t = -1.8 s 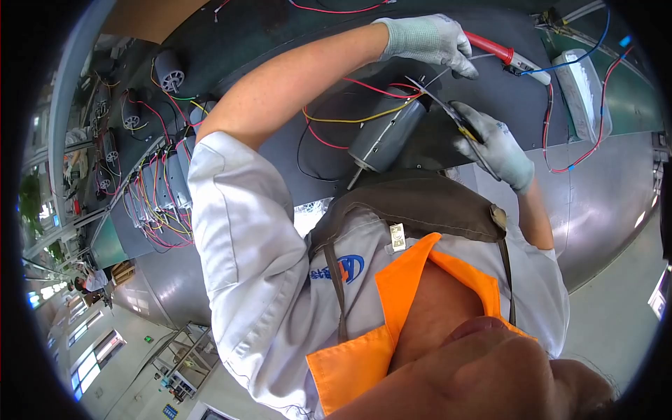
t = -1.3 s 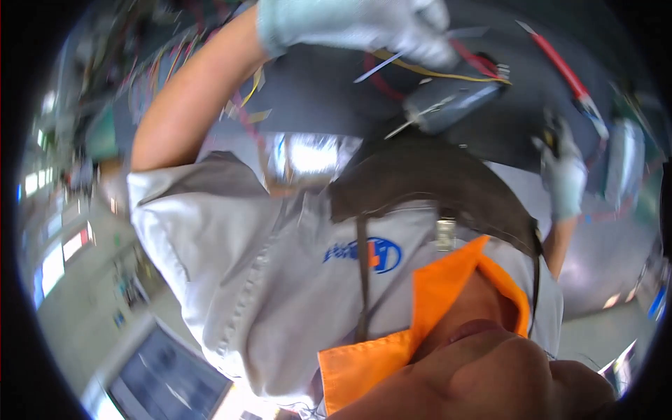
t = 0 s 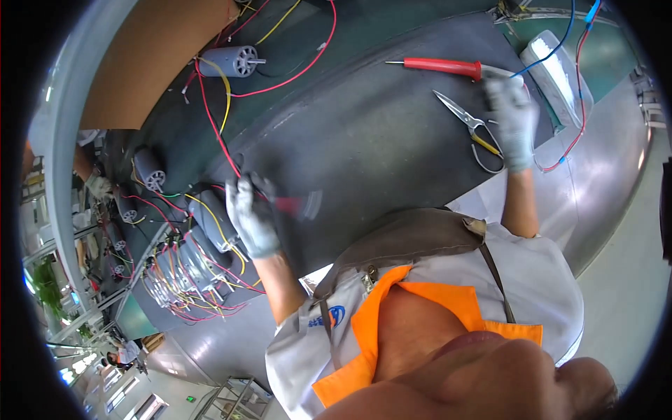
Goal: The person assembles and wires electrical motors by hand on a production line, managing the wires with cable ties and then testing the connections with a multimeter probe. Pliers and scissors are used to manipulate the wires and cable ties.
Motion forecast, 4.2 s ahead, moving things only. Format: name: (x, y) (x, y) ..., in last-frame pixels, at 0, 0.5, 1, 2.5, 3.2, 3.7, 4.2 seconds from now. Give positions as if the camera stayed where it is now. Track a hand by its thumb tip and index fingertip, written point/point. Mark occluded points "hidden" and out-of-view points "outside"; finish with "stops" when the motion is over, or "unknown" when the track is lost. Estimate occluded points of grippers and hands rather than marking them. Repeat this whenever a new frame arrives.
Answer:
red and grey test probe: (460, 68) (460, 68) (460, 68) (460, 68) (460, 68) (460, 68) (317, 56)
blue test lead with clip: (551, 52) (494, 110) (481, 117) (486, 113) (472, 104) (420, 90) (421, 82)
left hand: (246, 181)/(242, 161) (344, 164)/(358, 156) (326, 158)/(339, 154) (328, 165)/(340, 153) (330, 165)/(336, 153) (304, 162)/(313, 153) (282, 176)/(291, 160)
right hand: (489, 84)/(487, 81) (413, 183)/(406, 176) (394, 169)/(383, 165) (389, 170)/(381, 168) (380, 169)/(372, 168) (434, 111)/(425, 84) (347, 53)/(335, 39)

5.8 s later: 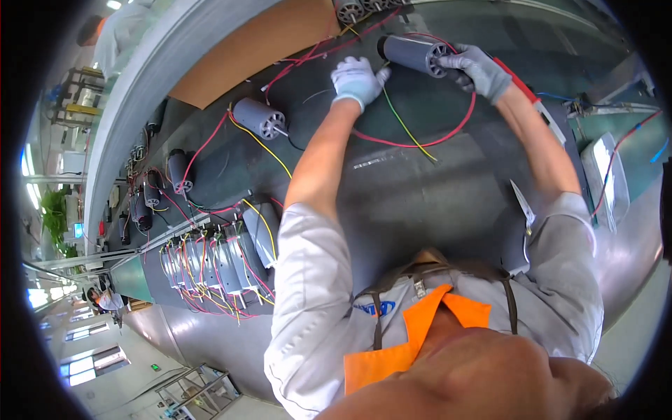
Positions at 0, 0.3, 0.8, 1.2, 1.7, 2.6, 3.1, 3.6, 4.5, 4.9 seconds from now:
grey motor with green and red wires: (414, 54) (426, 162) (399, 216) (396, 216) (413, 218) (422, 262) stops
white cable tie: hidden hidden hidden hidden hidden hidden hidden (421, 208) (436, 204) (435, 208)
left hand: (389, 72)/(368, 64) (433, 238)/(436, 232) (380, 185)/(362, 161) (374, 162)/(371, 175) (399, 176)/(391, 169) (409, 227)/(387, 233) (399, 224)/(391, 242) (412, 214)/(415, 212) (422, 216)/(424, 210) (416, 220)/(418, 213)
right hand: (436, 57)/(435, 58) (443, 196)/(425, 167) (428, 200)/(428, 175) (314, 322)/(313, 311) (606, 162)/(607, 159) (634, 175)/(629, 162) (431, 256)/(424, 244) (438, 214)/(430, 201) (447, 211)/(438, 191) (449, 209)/(442, 187)

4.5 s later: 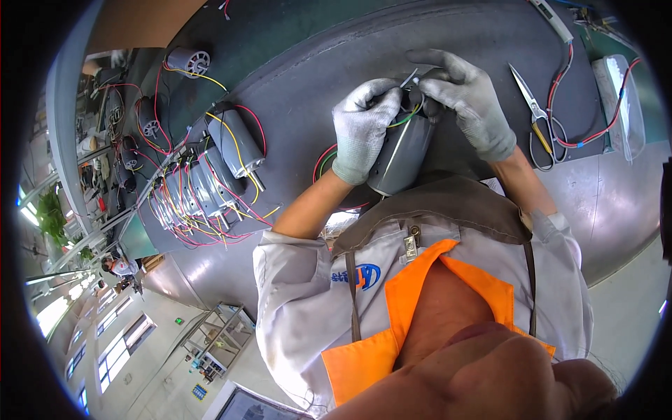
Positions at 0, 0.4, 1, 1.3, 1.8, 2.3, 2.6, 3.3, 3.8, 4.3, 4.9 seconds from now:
scissors with yellow handle: (539, 115) (539, 115) (539, 115) (539, 115) (539, 115) (539, 115) (539, 115) (538, 123) (554, 165) (501, 153) (515, 113)
grey motor with green and red wires: (402, 147) (402, 147) (402, 147) (402, 147) (402, 147) (413, 148) (418, 153) (423, 158) stops
white cable tie: (411, 79) (410, 84) (414, 85) (414, 88) (421, 92) (428, 69) (450, 105) (497, 94) (465, 73) (477, 77) hidden
left hand: (396, 94)/(398, 89) (390, 100)/(392, 93) (393, 101)/(394, 93) (398, 100)/(399, 93) (406, 101)/(403, 85) (414, 104)/(410, 101) (427, 123)/(430, 113) (444, 124)/(447, 101) (466, 83)/(468, 89) (488, 65)/(482, 68) (311, 208)/(302, 183)
right hand: (423, 84)/(411, 64) (426, 81)/(416, 58) (431, 81)/(421, 57) (422, 89)/(411, 64) (441, 84)/(436, 71) (442, 49)/(440, 50) (472, 76)/(456, 84) (542, 166)/(545, 143) (561, 208)/(561, 163) (492, 175)/(501, 131) (511, 128)/(511, 107)

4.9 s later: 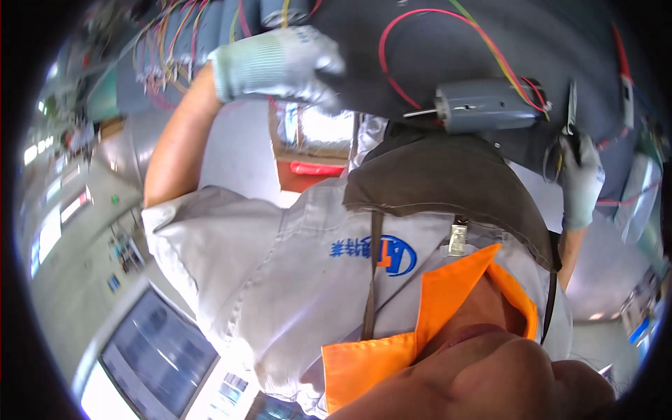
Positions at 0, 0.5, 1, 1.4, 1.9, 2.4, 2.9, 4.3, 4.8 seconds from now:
red and grey test probe: (625, 76) (625, 76) (625, 76) (625, 76) (625, 76) (625, 76) (573, 3) hidden hidden
blue test lead with clip: hidden hidden hidden hidden (636, 149) (631, 130) (630, 108) (620, 98) hidden
grey motor with green and red wires: (487, 105) (494, 27) outside stops
grey motor with yellow and red wires: (285, 8) (285, 8) (285, 8) (285, 8) (285, 8) (285, 8) (285, 8) (285, 8) outside
left hand: (339, 96)/(339, 64) (506, 30)/outside (411, 2)/(415, 2) (483, 52)/(492, 57) (495, 16)/(504, 22) (499, 22)/(508, 33) (476, 10)/(483, 15) outside outside
right hand: (559, 137)/(567, 122) (515, 24)/(505, 22) (577, 40)/(580, 39) (622, 83)/(620, 80) (536, 78)/(525, 61) (522, 63)/(517, 45) (594, 36)/(592, 22) (607, 104)/(597, 78) (529, 56)/(523, 39)

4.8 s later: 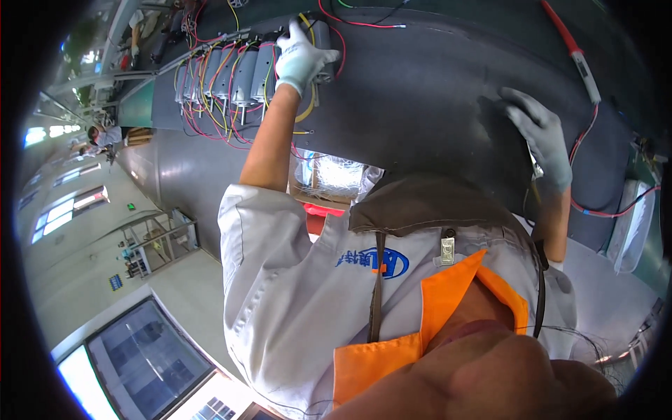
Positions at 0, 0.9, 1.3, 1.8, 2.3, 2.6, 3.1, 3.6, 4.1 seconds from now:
grey motor with yellow and red wires: (315, 50) (421, 113) (460, 164) (498, 165) (510, 176) (510, 159) (464, 120) (459, 132) (465, 130)
left hand: (329, 55)/(291, 18) (346, 91)/(330, 52) (296, 67)/(259, 36) (362, 50)/(370, 22) (292, 55)/(254, 35) (446, 70)/(435, 35) (484, 87)/(485, 88) (463, 112)/(454, 100) (475, 105)/(453, 101)
right hand: (510, 107)/(507, 92) (425, 121)/(430, 73) (473, 179)/(444, 148) (509, 176)/(486, 161) (522, 190)/(501, 188) (528, 175)/(513, 155) (465, 185)/(469, 149) (637, 187)/(640, 185) (654, 209)/(658, 205)

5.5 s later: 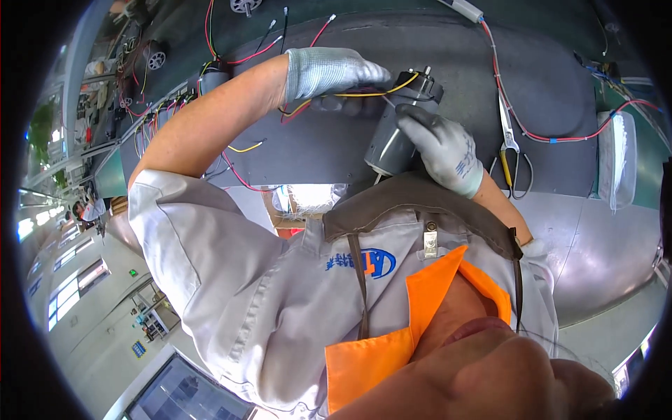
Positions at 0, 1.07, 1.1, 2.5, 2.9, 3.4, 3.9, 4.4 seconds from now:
scissors with yellow handle: (509, 145) (509, 145) (509, 145) (509, 145) (509, 145) (509, 145) (512, 151) (526, 177)
red and grey test probe: (462, 8) (462, 8) (462, 8) (462, 8) (462, 8) (462, 8) outside (572, 96)
grey motor with yellow and red wires: (403, 126) (403, 126) (403, 126) (433, 137) (444, 138) (435, 145) (446, 136) (446, 136)
white cable tie: (390, 102) (443, 79) (443, 78) (463, 97) (475, 81) (476, 102) (514, 85) (514, 85)
left hand: (392, 83)/(382, 103) (423, 94)/(425, 88) (423, 94)/(425, 88) (436, 100)/(440, 77) (449, 108)/(452, 100) (436, 128)/(444, 115) (421, 8)/outside (542, 41)/(542, 53)
right hand: (422, 132)/(404, 112) (460, 89)/(455, 70) (460, 88)/(455, 70) (483, 100)/(481, 100) (489, 72)/(486, 71) (470, 62)/(461, 73) (512, 190)/(518, 166) (523, 206)/(535, 170)

